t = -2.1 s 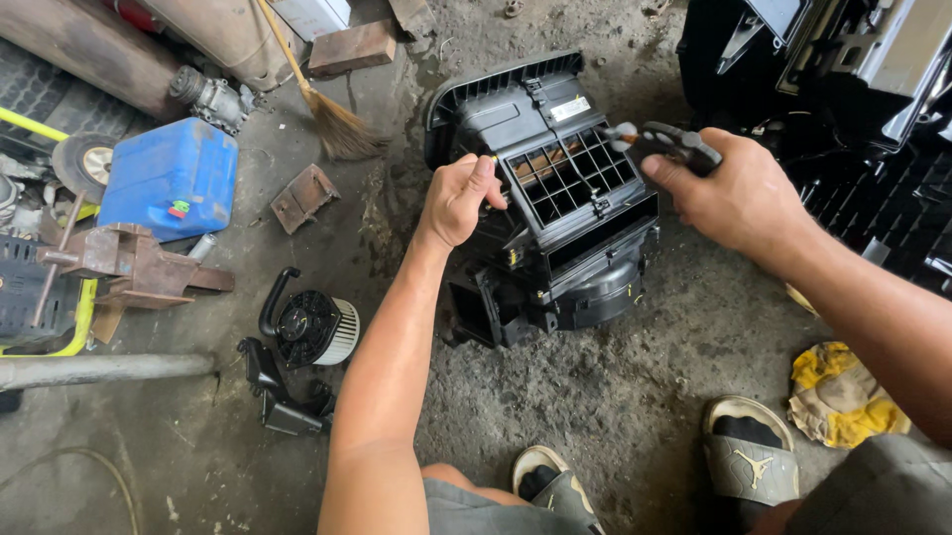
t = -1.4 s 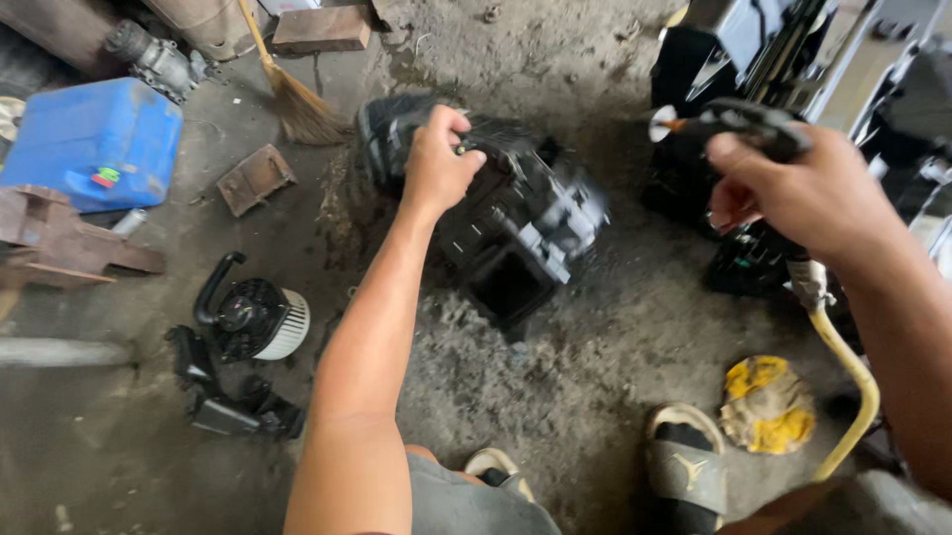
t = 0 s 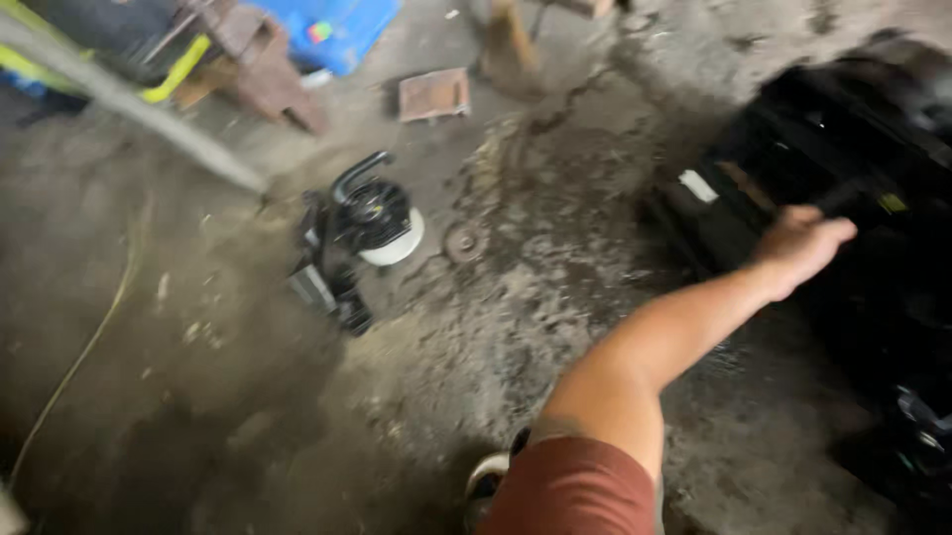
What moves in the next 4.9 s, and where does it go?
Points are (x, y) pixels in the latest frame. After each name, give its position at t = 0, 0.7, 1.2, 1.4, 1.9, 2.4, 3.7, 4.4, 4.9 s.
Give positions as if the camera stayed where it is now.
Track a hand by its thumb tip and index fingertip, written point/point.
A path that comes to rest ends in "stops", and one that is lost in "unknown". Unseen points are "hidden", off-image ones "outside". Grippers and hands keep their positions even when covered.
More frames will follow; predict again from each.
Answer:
black plastic blower housing with grille: (796, 156) (772, 136) stops
air blow gun with yellow hose: hidden hidden (678, 240) (677, 173) (599, 179) (740, 27) (572, 162) (571, 177) (584, 159)
angled black plastic ribbed cover: (324, 275) (324, 275) (239, 87) (424, 11) (417, 78) (436, 66) (413, 47) (334, 50) (377, 53)
left hand: (849, 229)/(838, 245) (285, 272)/(215, 266) (247, 96)/(263, 106) (366, 11)/(391, 37) (373, 80)/(398, 96) (367, 79)/(394, 89) (389, 64)/(387, 62) (335, 69)/(330, 72) (361, 70)/(356, 71)
right hand: (737, 269)/(748, 299) (523, 281)/(550, 300) (580, 259)/(598, 293) (640, 181)/(642, 229) (542, 182)/(576, 231) (689, 43)/(694, 119) (524, 177)/(576, 224) (521, 192)/(578, 243) (535, 177)/(581, 221)

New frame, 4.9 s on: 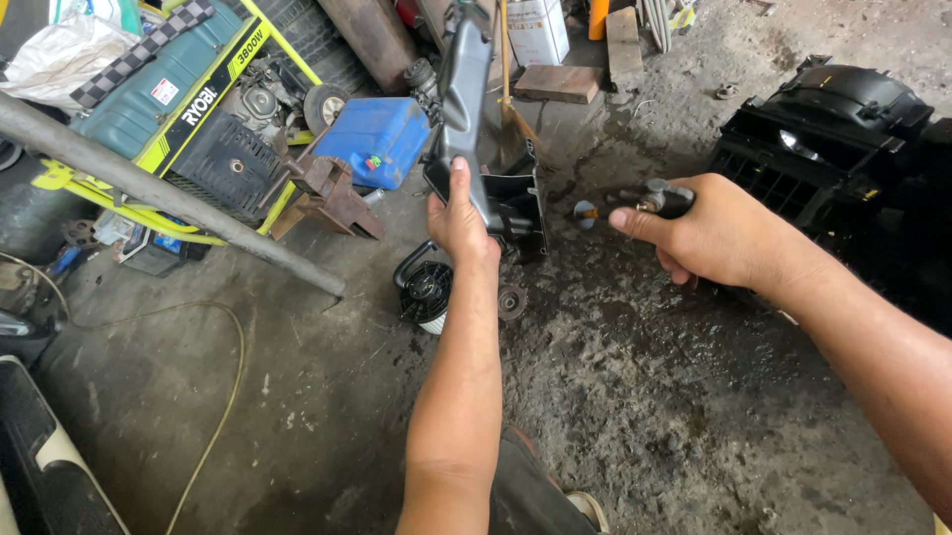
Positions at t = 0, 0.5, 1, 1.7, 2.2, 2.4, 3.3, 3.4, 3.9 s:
air blow gun with yellow hose: (652, 199) (673, 165) (681, 156) (674, 167) (656, 183) (643, 197) (662, 174) (652, 186) (595, 239)
angled black plastic ribbed cover: (473, 149) (499, 142) (505, 143) (532, 141) (515, 139) (511, 139) (452, 154) (451, 160) (486, 149)
left hand: (459, 163)/(454, 164) (479, 160)/(479, 160) (484, 161)/(483, 159) (513, 162)/(508, 160) (500, 162)/(493, 161) (496, 164)/(489, 161) (431, 176)/(465, 168) (426, 182)/(467, 176) (456, 172)/(482, 171)
right hand: (610, 221)/(659, 253) (638, 186)/(684, 225) (645, 174)/(689, 216) (637, 189)/(683, 225) (620, 208)/(662, 240) (611, 219)/(659, 255) (614, 198)/(672, 245) (603, 209)/(669, 258) (554, 265)/(599, 282)

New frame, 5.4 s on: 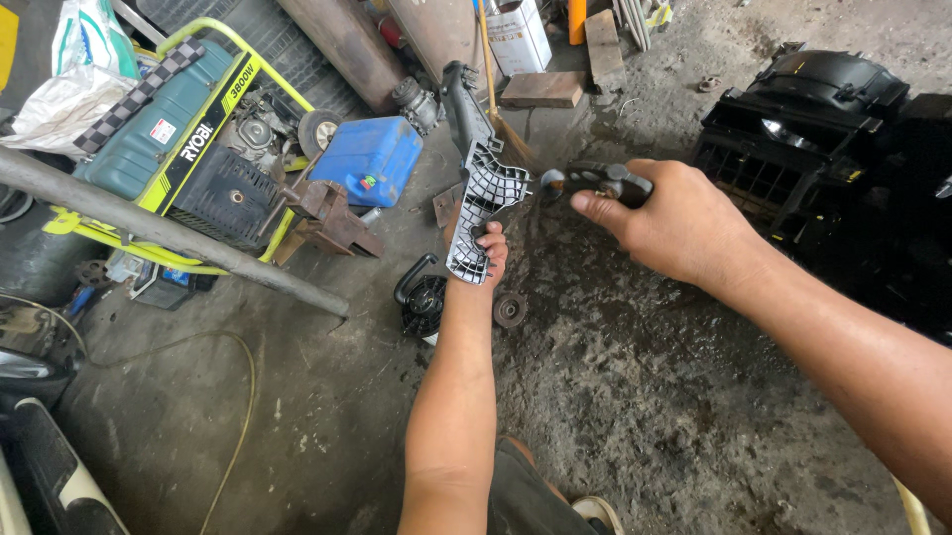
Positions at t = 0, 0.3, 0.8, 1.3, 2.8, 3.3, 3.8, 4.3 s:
air blow gun with yellow hose: (607, 183) (611, 184) (603, 178) (570, 227) (595, 196) (632, 158) (676, 114) (683, 120)
angled black plastic ribbed cover: (482, 178) (479, 180) (484, 178) (470, 180) (485, 195) (522, 198) (544, 203) (542, 198)
left hand: (455, 203)/(481, 199) (453, 202)/(478, 201) (456, 207)/(480, 201) (474, 205)/(485, 198) (488, 198)/(520, 202) (521, 209)/(560, 220) (535, 220)/(566, 234) (536, 222)/(565, 231)
right hand: (576, 205)/(620, 209) (580, 208)/(625, 212) (571, 202)/(611, 209) (539, 250)/(578, 256) (569, 218)/(611, 222) (606, 176)/(646, 186) (650, 133)/(693, 151) (658, 141)/(695, 163)

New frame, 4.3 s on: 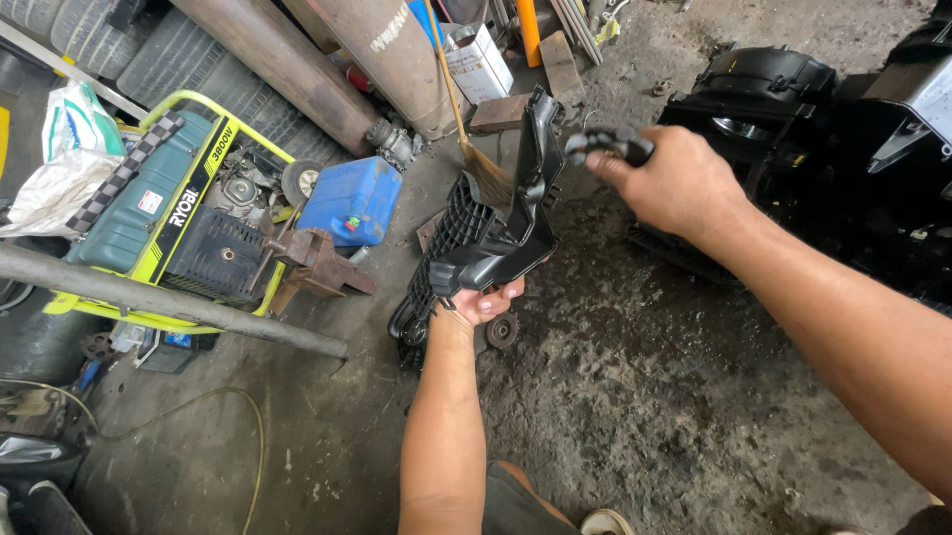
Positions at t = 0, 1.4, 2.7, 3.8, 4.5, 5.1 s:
air blow gun with yellow hose: (614, 146) (590, 153) (602, 143) (581, 184) (635, 218) (570, 172)
angled black plastic ribbed cover: (503, 230) (479, 219) (496, 198) (505, 204) (554, 299) (811, 429)
left hand: (500, 253)/(530, 258) (469, 235)/(492, 235) (499, 234)/(473, 225) (506, 227)/(481, 219) (533, 249)/(532, 244) (743, 423)/(746, 399)
right hand: (594, 168)/(635, 182) (563, 175)/(606, 195) (572, 165)/(618, 176) (556, 210)/(598, 210) (615, 248)/(649, 253) (542, 195)/(571, 199)

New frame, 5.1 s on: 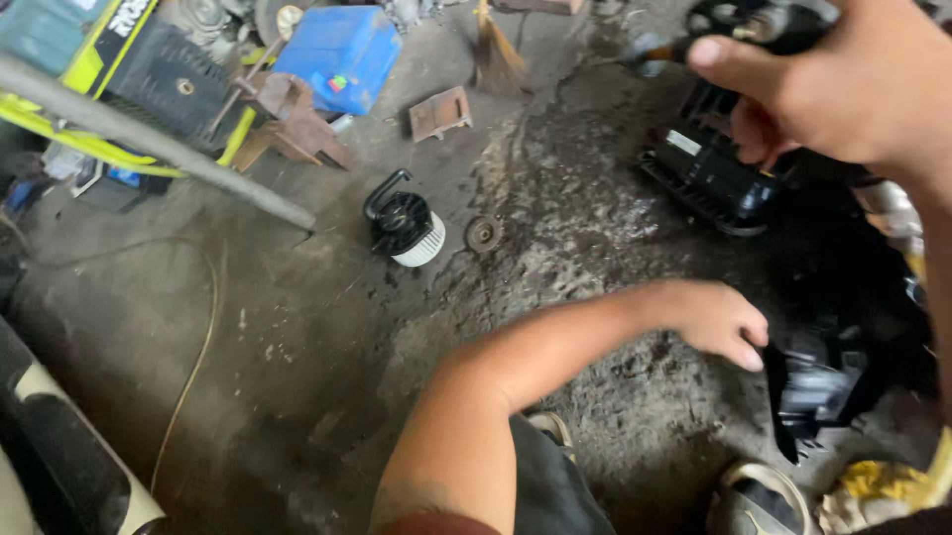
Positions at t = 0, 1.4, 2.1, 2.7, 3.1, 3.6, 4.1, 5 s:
air blow gun with yellow hose: (751, 25) (678, 247) (665, 232) (656, 245) (660, 240) (653, 239) (704, 205) (653, 220)
angled black plastic ribbed cover: (815, 389) (828, 440) stops
blower motor with white fan wheel: (406, 227) (540, 234) (591, 270) (585, 270) (584, 267) (587, 267) (589, 258) (582, 260)
left hand: (751, 371)/(755, 352) (563, 267)/(557, 224) (598, 300)/(603, 250) (617, 273)/(590, 247) (606, 269)/(594, 245) (613, 268)/(608, 240) (610, 318)/(611, 250) (565, 272)/(604, 241)
right hand: (703, 48)/(726, 67) (652, 257)/(680, 279) (644, 239)/(667, 265) (636, 252)/(658, 276) (643, 248)/(671, 276) (639, 243)/(663, 272) (679, 213)/(702, 247) (640, 231)/(658, 254)

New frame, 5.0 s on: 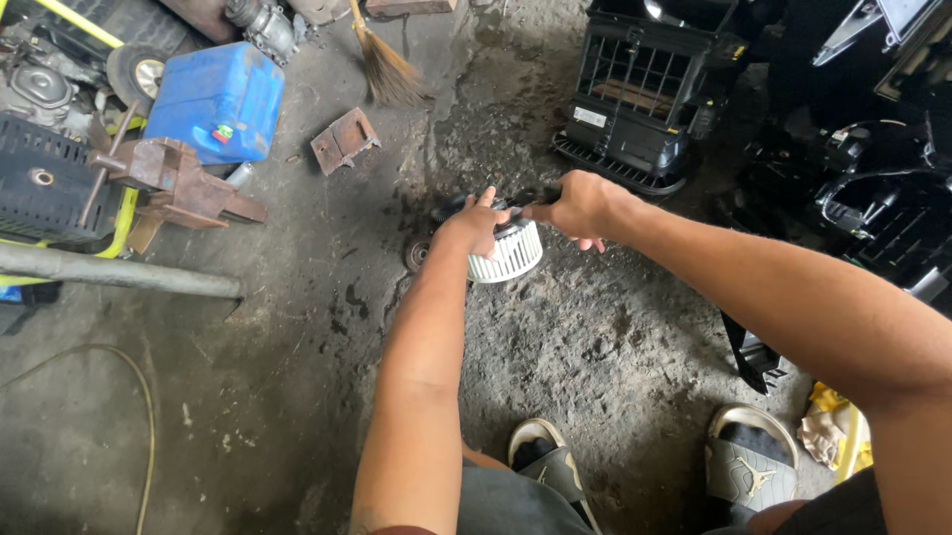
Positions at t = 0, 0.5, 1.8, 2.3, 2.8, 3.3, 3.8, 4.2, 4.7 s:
air blow gun with yellow hose: (538, 198) (561, 187) (546, 164) (540, 155) (548, 166) (560, 182) (550, 169) (550, 164) (552, 185)
blower motor with white fan wheel: (500, 242) (486, 222) (492, 208) stops
left hand: (486, 262)/(514, 217) (487, 208)/(501, 199) (527, 237)/(479, 170) stops
right hand: (528, 214)/(556, 227) (547, 204)/(575, 221) (528, 177)/(550, 192) (524, 167)/(544, 178) (534, 180)/(567, 200) (541, 192)/(579, 213) (531, 183)/(554, 199) (531, 174)/(554, 190) (536, 194)/(568, 213)

